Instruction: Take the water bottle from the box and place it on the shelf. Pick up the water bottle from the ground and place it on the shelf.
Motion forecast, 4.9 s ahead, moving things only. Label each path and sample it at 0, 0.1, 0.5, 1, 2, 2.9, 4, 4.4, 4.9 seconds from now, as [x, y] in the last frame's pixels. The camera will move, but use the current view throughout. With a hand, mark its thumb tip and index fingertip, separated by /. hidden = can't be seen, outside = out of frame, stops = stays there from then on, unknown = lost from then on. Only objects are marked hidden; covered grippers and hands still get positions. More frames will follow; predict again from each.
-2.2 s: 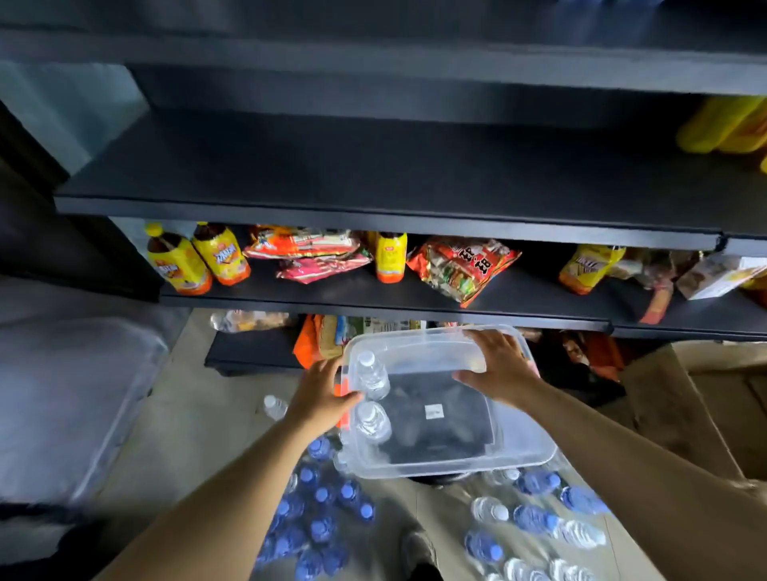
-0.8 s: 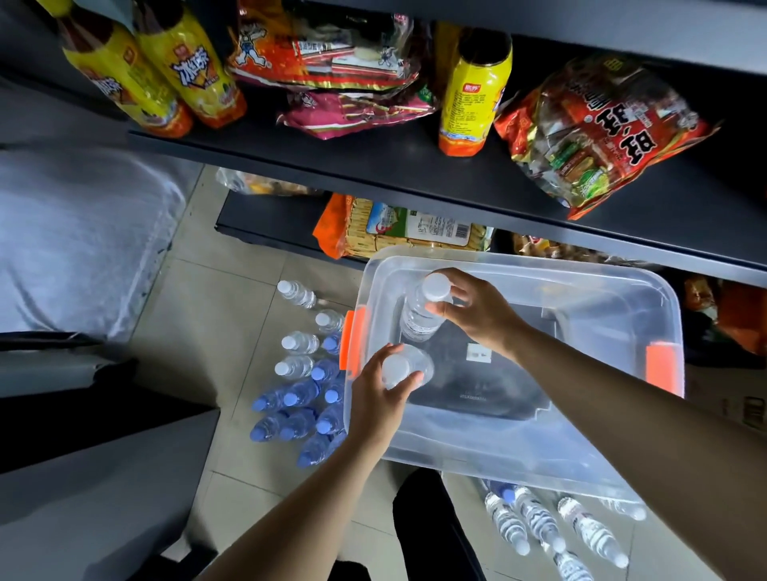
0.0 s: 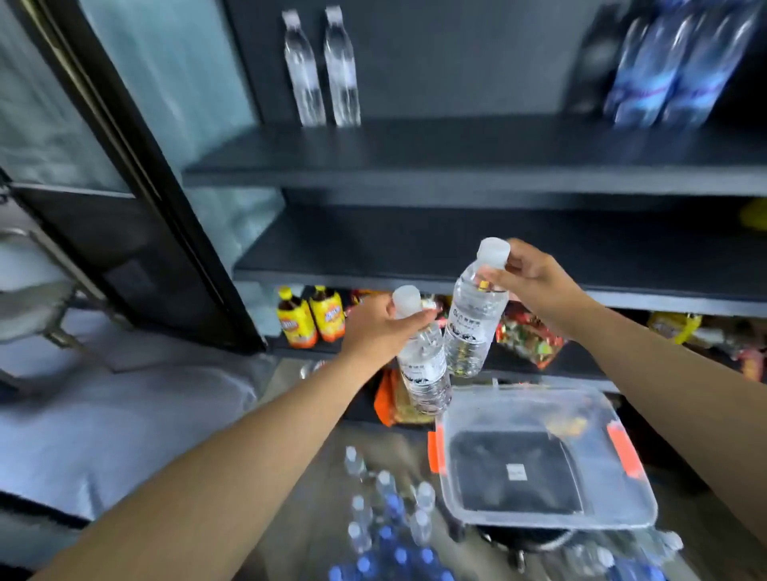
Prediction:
clear water bottle with white cap: [422, 357] [396, 303] [308, 89] [277, 89] [274, 93] [301, 87] stops
clear water bottle with white cap: [475, 311] [458, 247] [391, 45] [355, 61] [315, 91] [334, 79] stops
left hand: [433, 303]/[413, 311] [411, 243]/[392, 251] outside [274, 2]/[257, 14] [291, 116]/[276, 85] [311, 123]/[289, 98] [310, 137]/[299, 104] [319, 197]/[310, 149] [335, 442]/[318, 386]
right hand: [479, 265]/[477, 253] [466, 192]/[463, 180] outside outside [305, 126]/[320, 101] [327, 111]/[350, 93] [443, 123]/[468, 93] [472, 164]/[490, 116] [447, 413]/[459, 355]

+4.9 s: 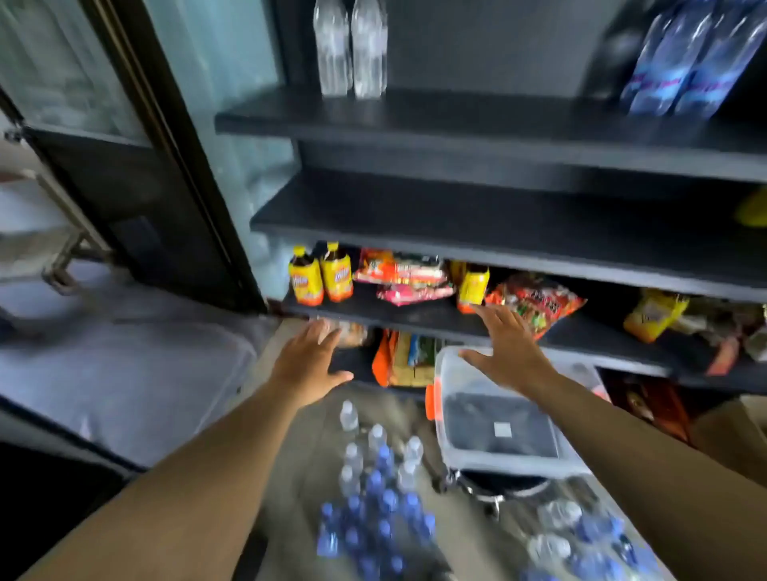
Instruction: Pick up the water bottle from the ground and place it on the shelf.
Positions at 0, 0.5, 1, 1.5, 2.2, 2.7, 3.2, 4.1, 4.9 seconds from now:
blue water bottle with blue cap: hidden [384, 543] [384, 543] [388, 539] [390, 482] [549, 151] [750, 11] [719, 45] [703, 52]
blue water bottle with blue cap: hidden [421, 535] [421, 535] [421, 536] [428, 471] [664, 153] outside [757, 64] [739, 68]
left hand: [353, 370]/[339, 321] [374, 566]/[347, 527] [391, 548]/[368, 525] [392, 532]/[384, 521] [407, 458]/[397, 448] [632, 63]/[598, 43] outside [717, 76]/[704, 40] [689, 102]/[671, 71]
right hand: [457, 348]/[471, 301] [437, 552]/[449, 510] [430, 552]/[445, 527] [422, 534]/[424, 521] [433, 446]/[434, 435] [717, 10]/outside outside [727, 98]/[751, 70] [715, 105]/[733, 93]

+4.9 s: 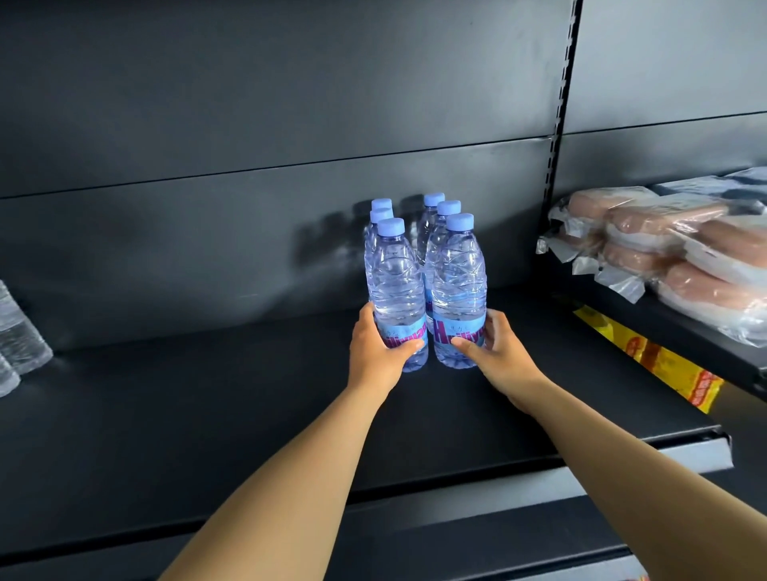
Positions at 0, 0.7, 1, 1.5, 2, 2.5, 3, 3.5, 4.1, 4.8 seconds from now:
blue water bottle with blue cap: [458, 292] [450, 276] stops
blue water bottle with blue cap: outside outside outside outside outside outside outside hidden hidden [374, 348]
blue water bottle with blue cap: outside outside outside outside outside outside outside hidden hidden [464, 358]
left hand: [420, 344]/[387, 303] [190, 524]/[186, 390] outside unknown
right hand: [452, 340]/[470, 313] [389, 469]/[420, 356] outside unknown

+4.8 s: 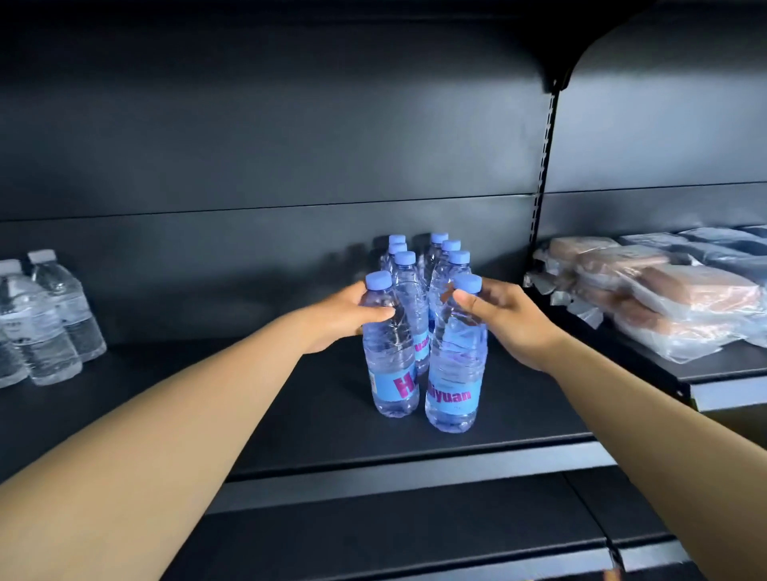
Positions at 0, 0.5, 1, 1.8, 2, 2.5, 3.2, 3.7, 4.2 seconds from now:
blue water bottle with blue cap: [389, 347] [398, 347] [401, 342] [412, 335] [413, 334] stops
blue water bottle with blue cap: [458, 356] [477, 350] [474, 346] [466, 334] [466, 332] [466, 326] stops
left hand: [394, 314]/[398, 288] [425, 324]/[397, 301] [420, 387]/[391, 347] [424, 390]/[400, 349] [427, 388]/[400, 347] [303, 436]/[282, 350] outside outside outside
right hand: [453, 294]/[445, 295] [457, 349]/[478, 307] [461, 378]/[482, 346] [463, 388]/[474, 353] [465, 388]/[474, 352] [427, 407]/[452, 344] outside outside outside

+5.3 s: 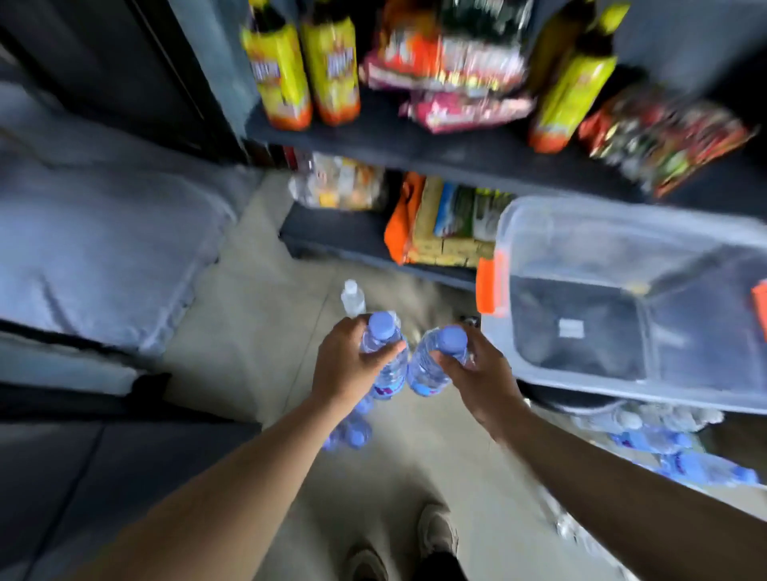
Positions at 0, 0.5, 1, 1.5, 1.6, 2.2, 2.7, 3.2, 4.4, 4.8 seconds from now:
blue water bottle with blue cap: [385, 357] hidden hidden hidden hidden hidden hidden outside outside outside
blue water bottle with blue cap: [434, 361] hidden hidden hidden hidden hidden hidden outside outside outside

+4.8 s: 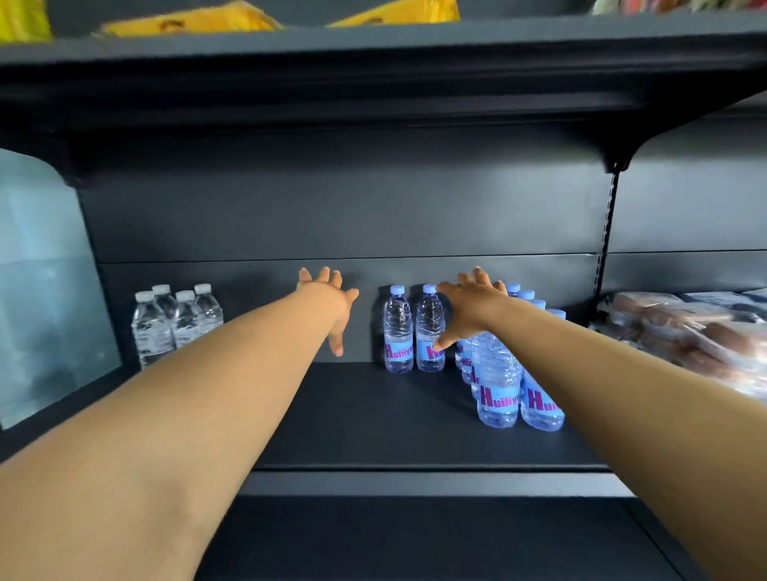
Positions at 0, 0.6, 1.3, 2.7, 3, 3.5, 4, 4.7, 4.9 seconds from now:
blue water bottle with blue cap: hidden hidden outside outside outside outside [261, 488] [378, 381] [377, 380]
blue water bottle with blue cap: hidden outside outside outside outside outside [377, 489] [430, 381] [426, 381]
left hand: [336, 353]/[352, 285] outside outside outside outside outside [279, 427]/[266, 411] [392, 347]/[381, 341] [395, 363]/[383, 342]
right hand: [435, 348]/[439, 285] outside outside outside outside outside [378, 387]/[393, 387] [421, 337]/[423, 330] [409, 386]/[424, 352]

